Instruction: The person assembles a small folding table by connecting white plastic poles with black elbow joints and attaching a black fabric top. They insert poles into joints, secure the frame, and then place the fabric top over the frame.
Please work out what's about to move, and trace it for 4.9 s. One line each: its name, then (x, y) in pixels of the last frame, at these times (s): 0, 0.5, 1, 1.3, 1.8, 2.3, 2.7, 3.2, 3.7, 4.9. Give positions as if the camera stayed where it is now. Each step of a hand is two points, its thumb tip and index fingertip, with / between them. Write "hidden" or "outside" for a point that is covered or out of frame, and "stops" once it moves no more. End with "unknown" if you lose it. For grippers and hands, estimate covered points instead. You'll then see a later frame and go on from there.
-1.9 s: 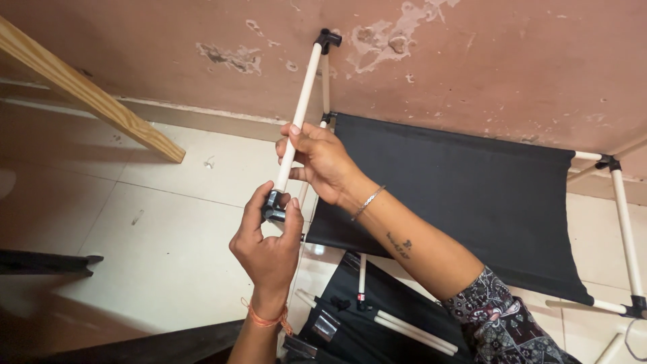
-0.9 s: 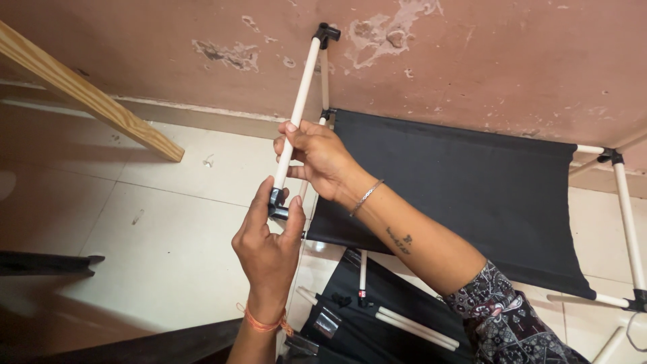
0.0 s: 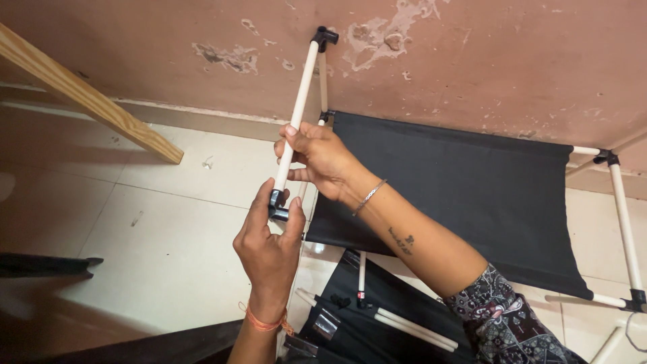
white pole with black elbow joints at both ends: (297, 115) (296, 114) (298, 115) (296, 112) (294, 122) (303, 127) (305, 129) (310, 132) (310, 133) (300, 121)
white pole frame with black fabric shelf: (449, 199) (449, 199) (449, 199) (449, 199) (447, 193) (443, 192) stops
left hand: (294, 201)/(272, 180) (298, 201)/(270, 177) (298, 196)/(269, 175) (300, 190)/(276, 171) (283, 196)/(270, 176) (290, 202)/(277, 181) (290, 202)/(278, 182) (292, 205)/(278, 182) (295, 202)/(281, 183) (298, 197)/(239, 183)
right hand: (286, 127)/(283, 138) (282, 130)/(281, 142) (283, 132)/(280, 143) (284, 130)/(281, 142) (331, 62)/(335, 28) (332, 54)/(312, 37) (326, 21)/(317, 34) (320, 20)/(318, 44) (320, 23)/(315, 46) (330, 80)/(355, 53)

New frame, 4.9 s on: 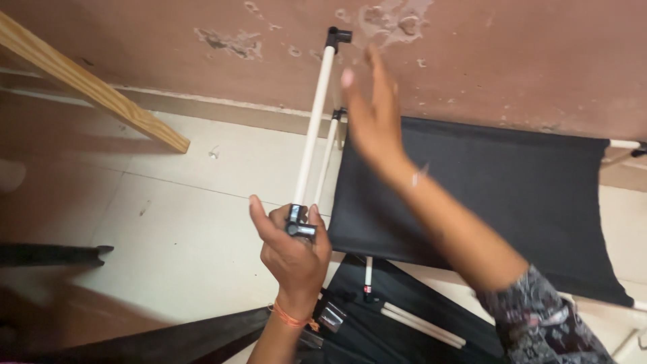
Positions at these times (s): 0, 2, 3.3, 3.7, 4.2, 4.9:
white pole with black elbow joints at both ends: (314, 125) (369, 139) stops
white pole frame with black fabric shelf: (473, 202) (519, 219) (482, 203) (488, 204) (496, 211) (480, 202)
left hand: (313, 207)/(251, 197) (329, 229)/(325, 230) (320, 226)/(315, 228) (320, 224)/(315, 228) (326, 239)/(314, 232) (322, 244)/(323, 224)

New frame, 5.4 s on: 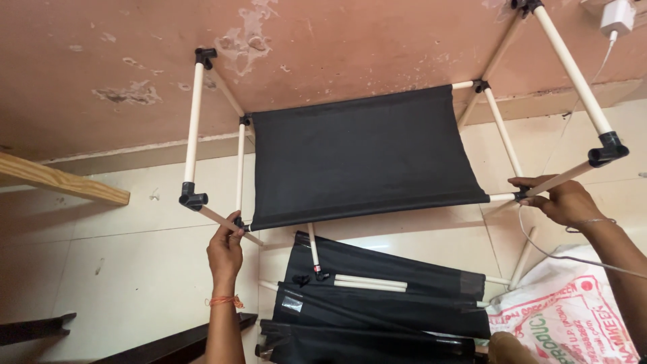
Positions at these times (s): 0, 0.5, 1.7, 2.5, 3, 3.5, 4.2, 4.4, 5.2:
left hand: (241, 230)/(239, 214) (242, 230)/(239, 214) (244, 227)/(241, 214) (255, 231)/(244, 213) (249, 228)/(243, 227) (251, 228)/(243, 233) (260, 231)/(241, 225) (260, 231)/(242, 226) (262, 230)/(248, 223)
right hand: (525, 203)/(513, 181) (524, 204)/(513, 183) (521, 205)/(514, 191) (516, 204)/(507, 195) (514, 203)/(506, 197) (514, 203)/(507, 198) (512, 203)/(507, 199) (513, 204)/(507, 199) (519, 204)/(517, 179)

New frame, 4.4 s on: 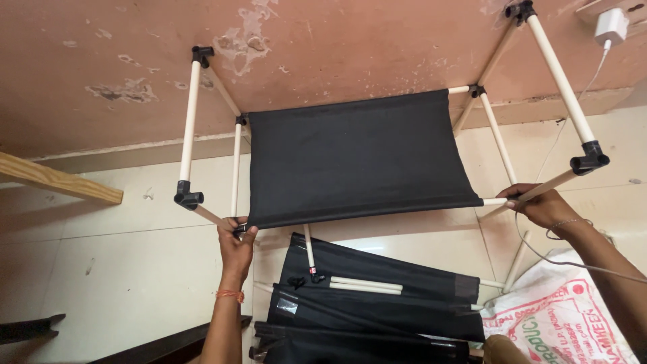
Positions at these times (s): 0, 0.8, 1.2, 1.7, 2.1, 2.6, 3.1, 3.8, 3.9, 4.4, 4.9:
pair of short white poles: (365, 285) (365, 285) (365, 285) (365, 285) (365, 285) (365, 285) (366, 285) (364, 289) (363, 289) (362, 291) (319, 250)
left hand: (255, 229)/(237, 223) (257, 228)/(243, 220) (256, 230)/(229, 214) (259, 232)/(224, 219) (263, 253)/(253, 251) (358, 313)/(356, 276) (351, 308)/(353, 278) (349, 300)/(350, 283) (348, 300)/(349, 284) (348, 301)/(349, 289) (311, 263)/(304, 254)
right hand: (505, 205)/(500, 200) (511, 205)/(510, 181) (532, 220)/(530, 192) (540, 224)/(542, 211) (510, 269)/(512, 267) (431, 320)/(421, 281) (436, 310)/(430, 291) (446, 296)/(438, 270) (447, 296)/(438, 269) (451, 295)/(445, 276) (438, 293)/(446, 282)

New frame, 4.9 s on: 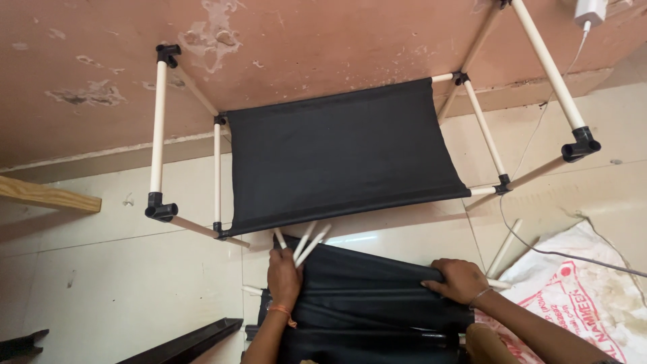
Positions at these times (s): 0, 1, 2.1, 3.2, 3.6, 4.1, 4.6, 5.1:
black fabric panel with two poles in its sleeves: (372, 277) (371, 258) (333, 162) (330, 136) (338, 100) (314, 98) (359, 96) (401, 85)
pair of short white poles: (305, 249) (281, 288) (325, 284) (327, 276) stops
short white pole with red label and black joint: (284, 248) (273, 290) hidden (312, 270) stops
left hand: (299, 262)/(291, 254) (268, 292)/(271, 277) (303, 300)/(315, 279) (308, 278)/(325, 260) (342, 262)/(343, 236) (372, 237)/(372, 232) (332, 227)/(326, 222) (328, 226)/(321, 221)
right hand: (425, 284)/(434, 273) (464, 263)/(470, 255) (442, 241)/(452, 254) (441, 229)/(451, 243) (430, 233)/(437, 248) (424, 243)/(428, 252) (430, 219)/(432, 198) (432, 216)/(434, 197)

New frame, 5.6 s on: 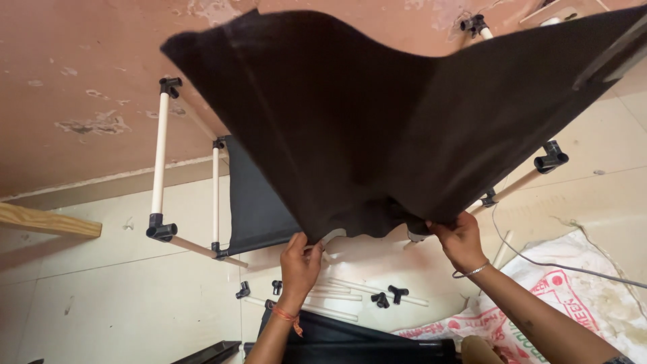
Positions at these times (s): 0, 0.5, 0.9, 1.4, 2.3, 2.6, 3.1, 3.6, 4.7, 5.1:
black fabric panel with two poles in its sleeves: (379, 131) (368, 182) (374, 188) (379, 192) (381, 207) (382, 200) (401, 142) (415, 140) (383, 177) (384, 169)
left hand: (321, 241)/(319, 234) (321, 244)/(320, 239) (325, 245)/(321, 241) (325, 247)/(321, 240) (319, 252)/(316, 245) (314, 253)/(311, 247) (310, 249)/(308, 242) (284, 240)/(278, 224) (253, 201)/(258, 183) (250, 185)/(258, 164)
right hand: (430, 223)/(429, 215) (425, 227)/(422, 221) (426, 229)/(425, 224) (422, 234)/(421, 229) (417, 241)/(417, 233) (417, 241)/(420, 237) (430, 221)/(432, 220) (424, 227)/(421, 213) (367, 262)/(362, 258) (428, 188)/(425, 180)

